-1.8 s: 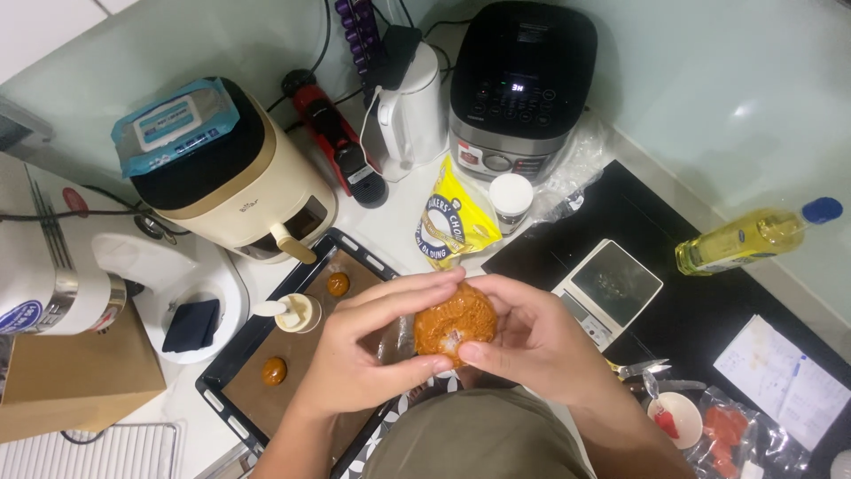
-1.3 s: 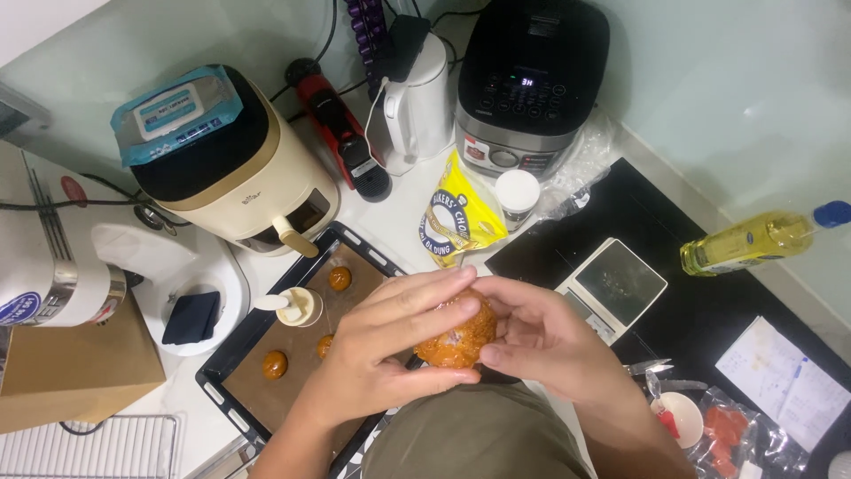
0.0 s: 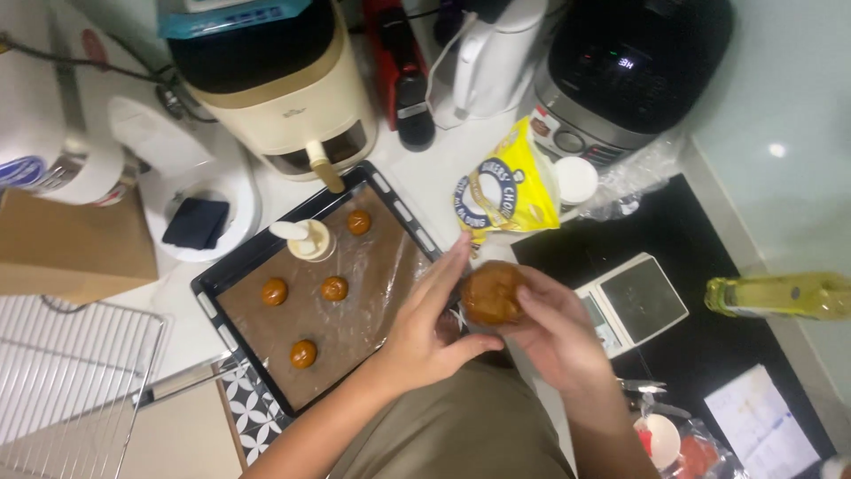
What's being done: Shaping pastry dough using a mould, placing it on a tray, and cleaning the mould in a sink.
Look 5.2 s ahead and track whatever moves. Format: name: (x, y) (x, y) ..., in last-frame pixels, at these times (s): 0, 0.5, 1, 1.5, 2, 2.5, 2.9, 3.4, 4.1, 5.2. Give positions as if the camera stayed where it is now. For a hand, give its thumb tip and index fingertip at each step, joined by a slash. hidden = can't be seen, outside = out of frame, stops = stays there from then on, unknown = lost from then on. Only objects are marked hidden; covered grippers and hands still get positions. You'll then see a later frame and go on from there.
large brown dough ball: (493, 293) (500, 281) (544, 300) (548, 320) (515, 294) (477, 292) (451, 310) (405, 274) (388, 280) (345, 276)
small brown dough ball: (303, 354) (303, 354) (303, 354) (303, 354) (303, 354) (303, 354) (303, 354) hidden hidden (335, 326)
left hand: (501, 350)/(467, 247) (487, 311)/(468, 255) (494, 321)/(477, 240) (535, 365)/(511, 275) (510, 366)/(489, 258) (480, 335)/(470, 253) (403, 320)/(397, 301) (343, 371)/(326, 328) (348, 359)/(319, 325) (359, 333)/(333, 303)
right hand: (526, 289)/(498, 268) (510, 304)/(483, 266) (563, 274)/(531, 282) (565, 251)/(459, 231) (518, 251)/(478, 273) (520, 255)/(456, 259) (452, 280)/(449, 304) (422, 241)/(398, 263) (409, 256)/(383, 273) (358, 321)/(345, 300)

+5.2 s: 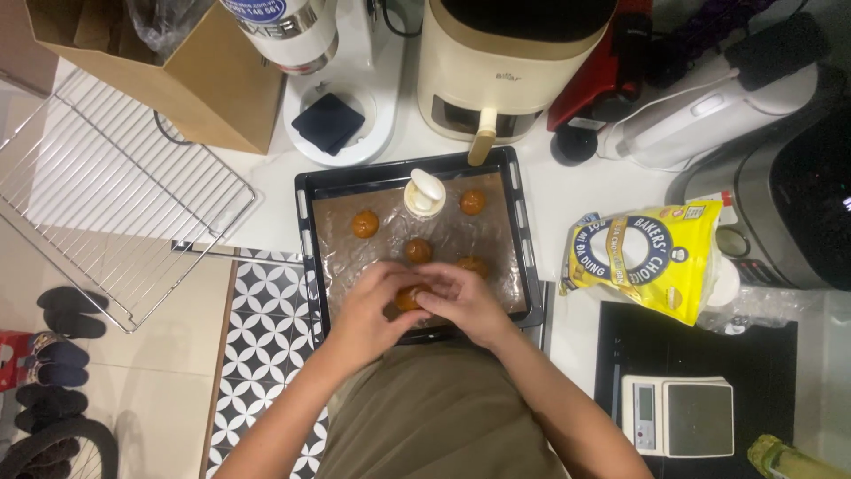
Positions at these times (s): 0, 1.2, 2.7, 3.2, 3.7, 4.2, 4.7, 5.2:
small brown dough ball: (410, 299) (361, 255) hidden hidden hidden hidden hidden hidden
left hand: (425, 315)/(417, 276) (370, 263)/(366, 254) (417, 267)/(420, 252) (448, 283)/(445, 257) (404, 265)/(395, 244) (417, 276)/(411, 261) (404, 260)/(401, 249) (462, 297)/(462, 252)
right hand: (421, 299)/(413, 271) (457, 284)/(452, 273) (483, 280)/(475, 263) (464, 256)/(460, 244) (461, 209)/(462, 200) (421, 267)/(416, 250) (495, 250)/(491, 236) (490, 262)/(492, 249)

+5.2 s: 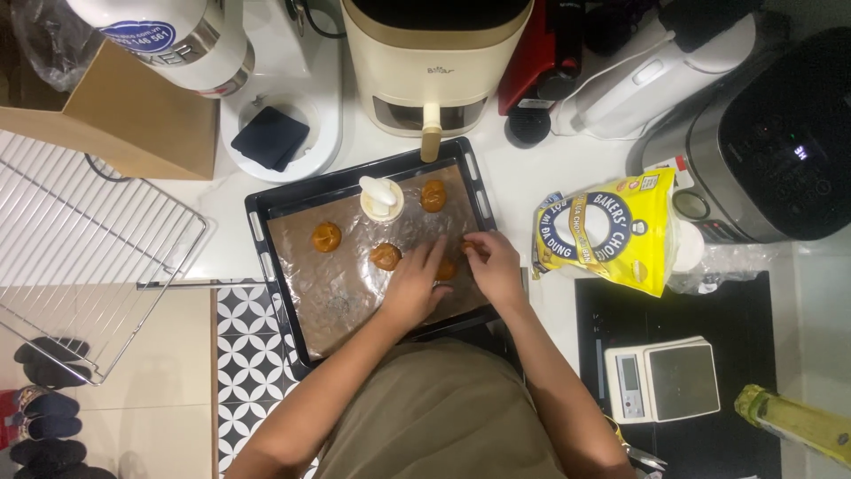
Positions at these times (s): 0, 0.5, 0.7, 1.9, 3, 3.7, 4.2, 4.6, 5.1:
large brown dough ball: (444, 269) (435, 256) (454, 276) (501, 317) (536, 316) (471, 273) (452, 287) (478, 291) (497, 295)
small brown dough ball: (386, 257) (386, 257) (386, 257) (386, 257) (386, 257) (394, 260) (342, 312) stops
left hand: (442, 286)/(437, 241) (437, 277)/(431, 242) (456, 298)/(440, 250) (492, 324)/(494, 261) (570, 339)/(527, 229) (392, 267)/(395, 252) (419, 279)/(397, 233) (511, 300)/(460, 204) (549, 396)/(554, 290)
right hand: (467, 248)/(468, 234) (473, 250)/(468, 230) (479, 251)/(451, 245) (538, 261)/(468, 250) (608, 304)/(514, 238) (473, 250)/(464, 258) (463, 253)/(428, 258) (558, 256)/(469, 207) (617, 276)/(517, 215)

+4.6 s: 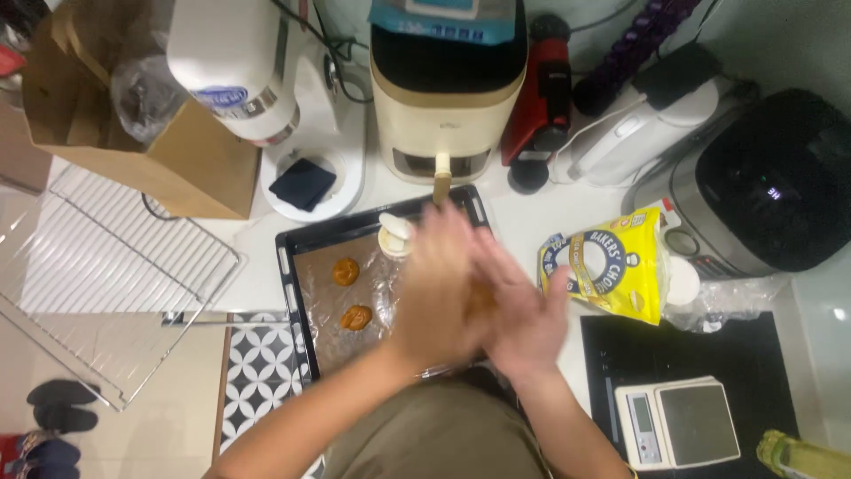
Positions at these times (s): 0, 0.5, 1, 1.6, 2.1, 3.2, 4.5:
large brown dough ball: (479, 299) (490, 301) (502, 304) (448, 291) hidden (405, 249) (405, 249)
cream plunger pastry mould: (395, 237) (395, 237) (395, 237) (390, 237) (357, 285) (533, 395) outside
left hand: (512, 313)/(461, 228) (556, 412)/(552, 306) (552, 347)/(507, 240) (380, 234)/(373, 224) (337, 243)/(348, 246) (520, 300)/(529, 305) (550, 373)/(569, 379)
right hand: (551, 270)/(471, 234) (605, 285)/(513, 239) (589, 297)/(509, 250) (443, 302)/(448, 282) (450, 296)/(454, 261) (543, 431)/(553, 405) outside

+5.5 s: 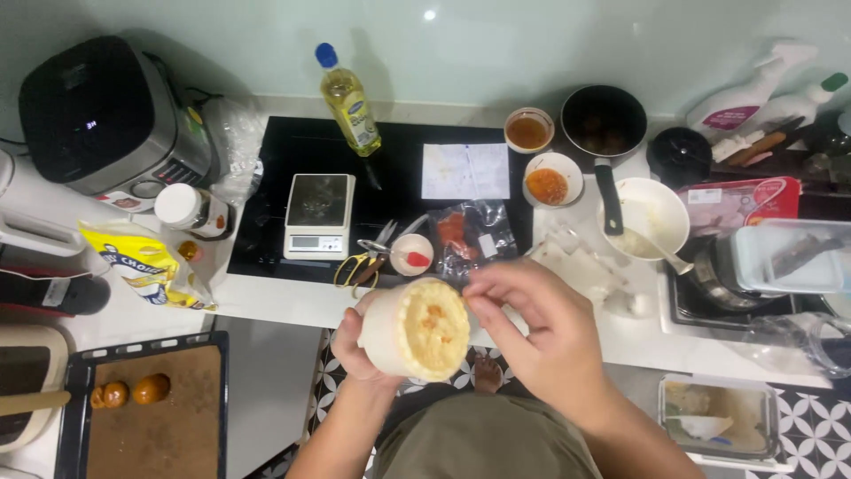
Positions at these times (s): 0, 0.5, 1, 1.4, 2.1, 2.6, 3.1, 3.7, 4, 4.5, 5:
cream plunger pastry mould: (415, 329) (454, 306) (476, 301) (486, 288) (467, 310) (466, 316) (466, 319) (479, 320) (501, 297) (497, 304) (512, 303)
left hand: (334, 314)/(412, 290) (387, 290)/(441, 286) (423, 286)/(433, 309) (433, 291)/(413, 283) (431, 294)/(426, 314) (439, 325)/(424, 330) (447, 314)/(438, 319) (458, 306)/(447, 294) (466, 289)/(447, 271) (462, 304)/(450, 269) (481, 308)/(485, 281)
right hand: (478, 307)/(478, 282) (482, 342)/(491, 253) (479, 306)/(479, 260) (531, 255)/(494, 249) (500, 270)/(471, 277) (487, 278)/(460, 282) (481, 278)/(444, 285) (490, 283)/(449, 285) (534, 272)/(494, 255) (535, 275)/(488, 255) (533, 269)/(506, 258)

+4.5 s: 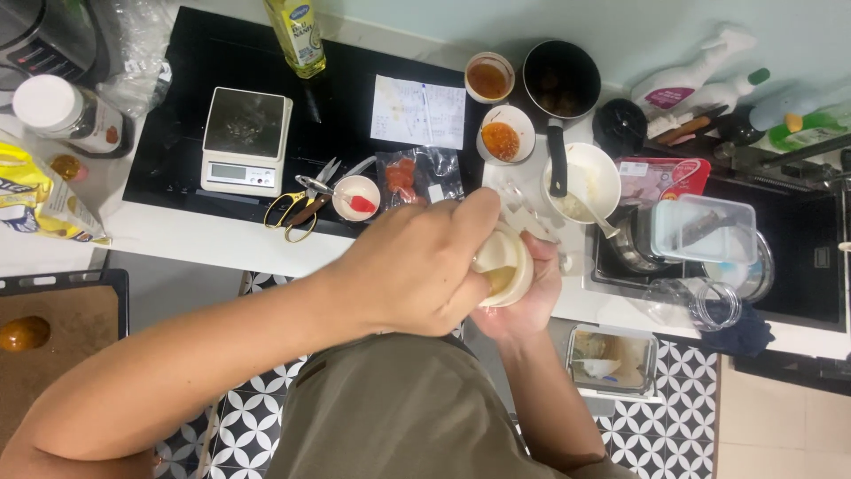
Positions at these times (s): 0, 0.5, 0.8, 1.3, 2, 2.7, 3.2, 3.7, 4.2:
cream plunger pastry mould: (501, 266) (521, 266) (510, 259) (455, 258) (353, 257) outside outside outside outside
left hand: (479, 269)/(470, 227) (509, 276)/(518, 246) (490, 267)/(477, 255) (408, 246)/(399, 253) (350, 312)/(333, 288) outside outside outside outside
right hand: (530, 234)/(481, 208) (529, 227)/(503, 213) (518, 221)/(484, 208) (479, 229)/(445, 225) (373, 264)/(354, 235) (30, 406)/outside (7, 402)/outside outside (20, 398)/outside

